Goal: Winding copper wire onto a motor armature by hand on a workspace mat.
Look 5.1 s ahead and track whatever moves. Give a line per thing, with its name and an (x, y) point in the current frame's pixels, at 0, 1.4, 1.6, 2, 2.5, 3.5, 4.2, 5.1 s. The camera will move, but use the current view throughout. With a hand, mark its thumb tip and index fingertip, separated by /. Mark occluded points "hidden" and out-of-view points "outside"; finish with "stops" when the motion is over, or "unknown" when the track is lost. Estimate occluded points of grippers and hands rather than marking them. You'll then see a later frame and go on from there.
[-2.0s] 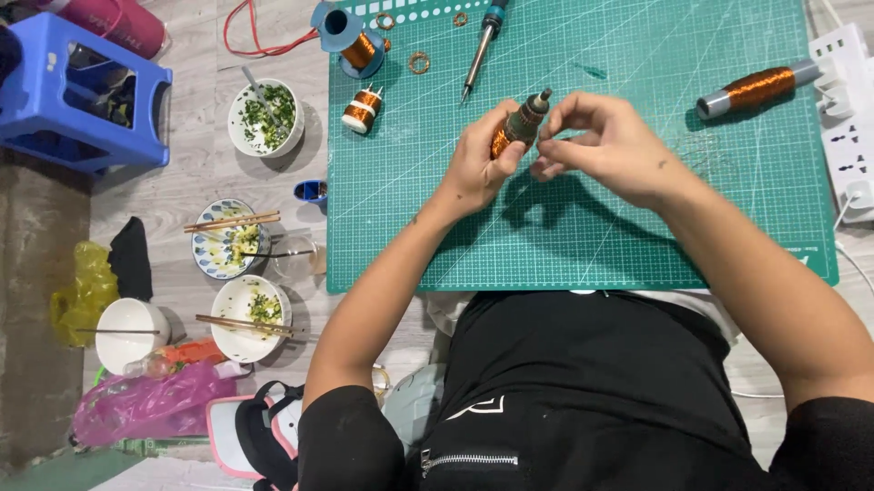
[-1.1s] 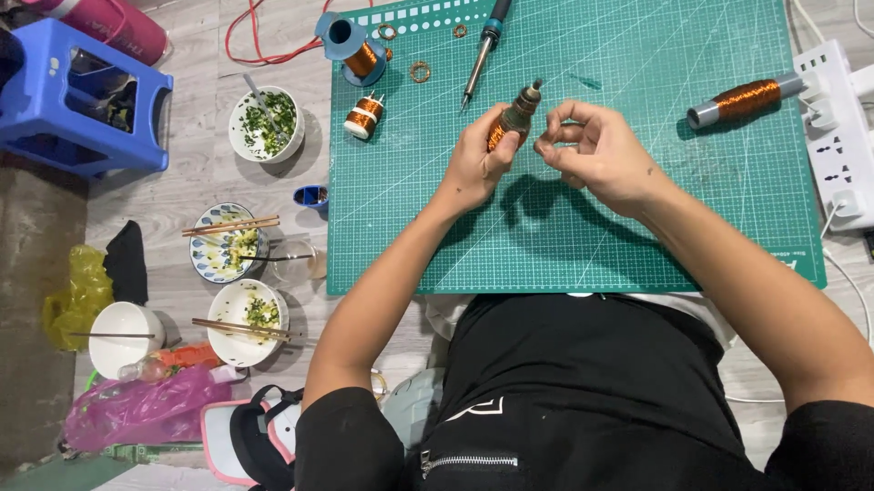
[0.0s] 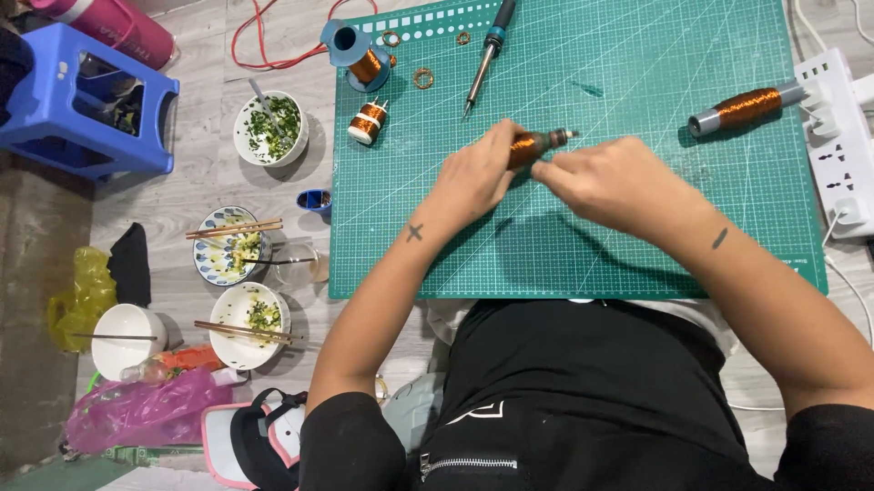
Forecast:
motor armature wound with copper wire: (524, 146) (529, 124) (528, 139) (555, 163) (552, 168) (556, 175) (523, 125) (514, 121)
left hand: (507, 169)/(518, 133) (526, 137)/(514, 131) (515, 149)/(512, 135) (540, 170)/(536, 156) (536, 162)/(538, 155) (541, 172)/(553, 147) (527, 149)/(527, 109) (513, 143)/(511, 98)
right hand: (555, 161)/(553, 173) (553, 173)/(549, 178) (557, 158)/(552, 166) (572, 139)/(568, 143) (579, 121)/(560, 126) (573, 136)/(560, 137) (557, 180)/(545, 186) (556, 175)/(553, 182)

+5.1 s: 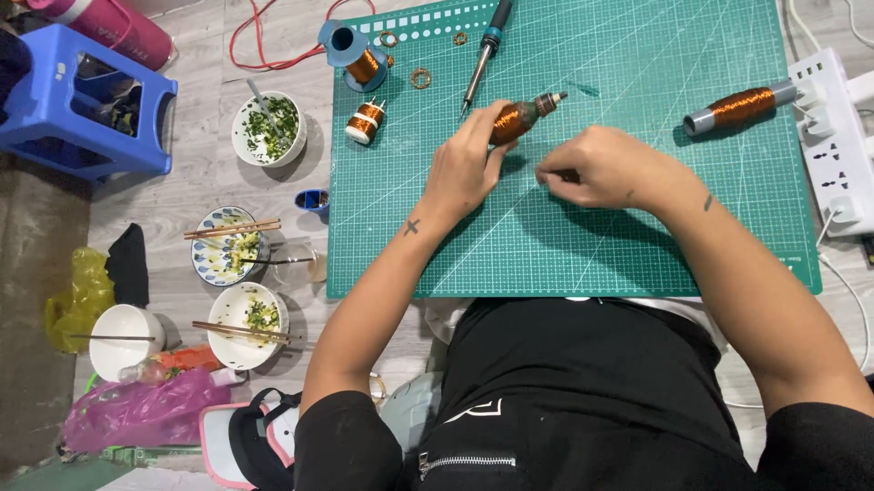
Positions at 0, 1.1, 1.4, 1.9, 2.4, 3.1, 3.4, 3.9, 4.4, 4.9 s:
motor armature wound with copper wire: (511, 123) (512, 125) (500, 121) (522, 134) (523, 134) (515, 129) (520, 130) (499, 119) (433, 93) (319, 92)
left hand: (509, 144)/(508, 101) (507, 141)/(526, 108) (500, 128)/(518, 121) (521, 145)/(536, 120) (521, 142)/(539, 124) (511, 136)/(531, 127) (518, 134)/(534, 127) (492, 120)/(515, 118) (428, 89)/(449, 81) (303, 92)/(326, 85)
right hand: (553, 176)/(550, 183) (581, 137)/(558, 90) (582, 104)/(573, 102) (578, 110)/(577, 112) (559, 131)/(560, 122) (569, 114)/(576, 109) (553, 141)/(552, 135) (593, 114)/(590, 112) (665, 48)/(665, 45) outside

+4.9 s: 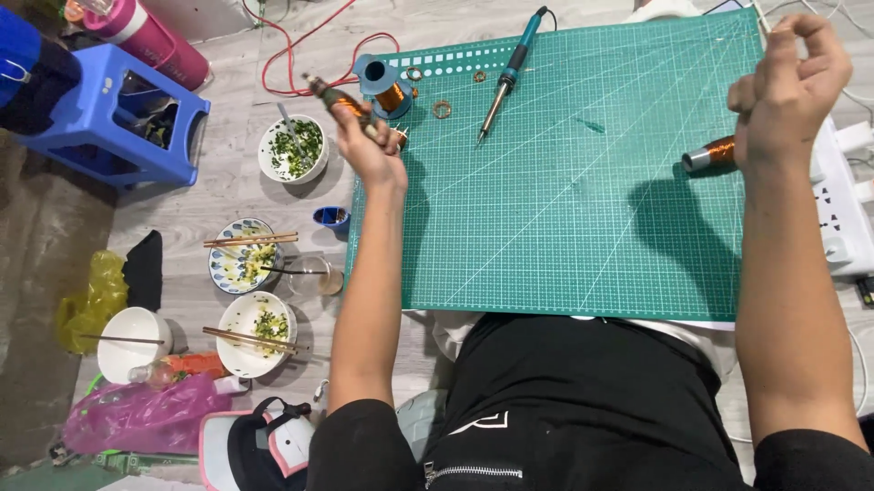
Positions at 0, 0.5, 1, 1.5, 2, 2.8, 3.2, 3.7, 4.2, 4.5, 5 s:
motor armature wound with copper wire: (348, 109) (333, 93) (489, 108) (541, 127) (539, 146) (541, 148) (548, 154) (553, 155) (555, 160) (554, 160) (563, 166)
left hand: (333, 108)/(354, 103) (324, 90)/(343, 83) (484, 110)/(512, 91) (536, 123)/(564, 118) (566, 161)/(562, 144) (569, 172)/(569, 153) (566, 179)/(563, 157) (571, 179)/(560, 157) (570, 184)/(568, 158) (563, 185)/(564, 155) (565, 194)/(566, 156)
right hand: (781, 26)/(780, 29) (714, 95)/(701, 95) (606, 133)/(605, 103) (572, 136)/(570, 128) (574, 153)/(573, 150) (585, 164)/(581, 153) (579, 169)/(590, 141) (576, 171)/(601, 120) (585, 167)/(600, 120) (579, 172)/(597, 116) (584, 177)/(593, 115)

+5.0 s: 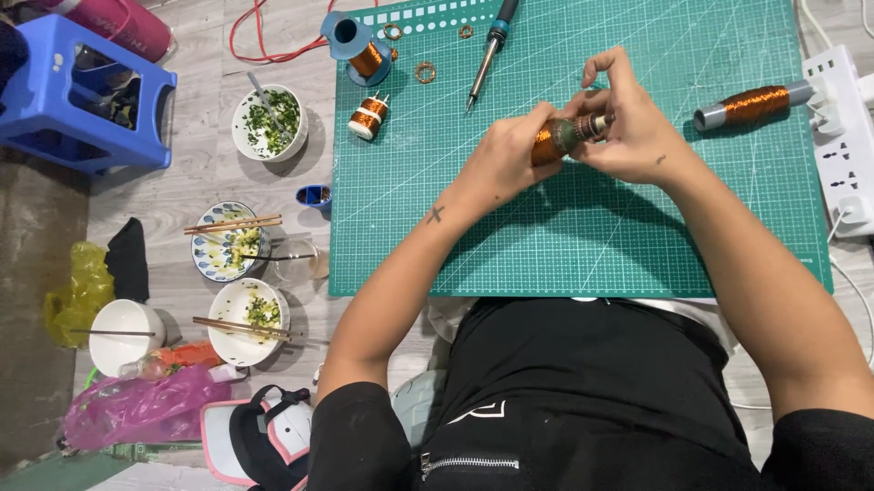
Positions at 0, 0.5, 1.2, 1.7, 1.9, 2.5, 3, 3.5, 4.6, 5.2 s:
motor armature wound with copper wire: (554, 139) (555, 139) (531, 122) (537, 130) (547, 140) (525, 119) (530, 118) (502, 96) (519, 104) (497, 98)
left hand: (558, 169)/(558, 127) (561, 160)/(560, 118) (565, 154)/(558, 127) (563, 162)/(568, 125) (557, 167)/(561, 123) (565, 146)/(557, 111) (555, 140)/(554, 116) (535, 113)/(530, 99) (545, 124)/(539, 117) (524, 113)/(517, 113)
right hand: (577, 149)/(587, 80) (573, 127)/(598, 83) (576, 129)/(593, 104) (579, 141)/(590, 100) (582, 138)/(597, 97) (576, 149)/(565, 112) (553, 127)/(559, 129) (585, 103)/(592, 102) (558, 124)/(562, 29) (549, 139)/(539, 87)

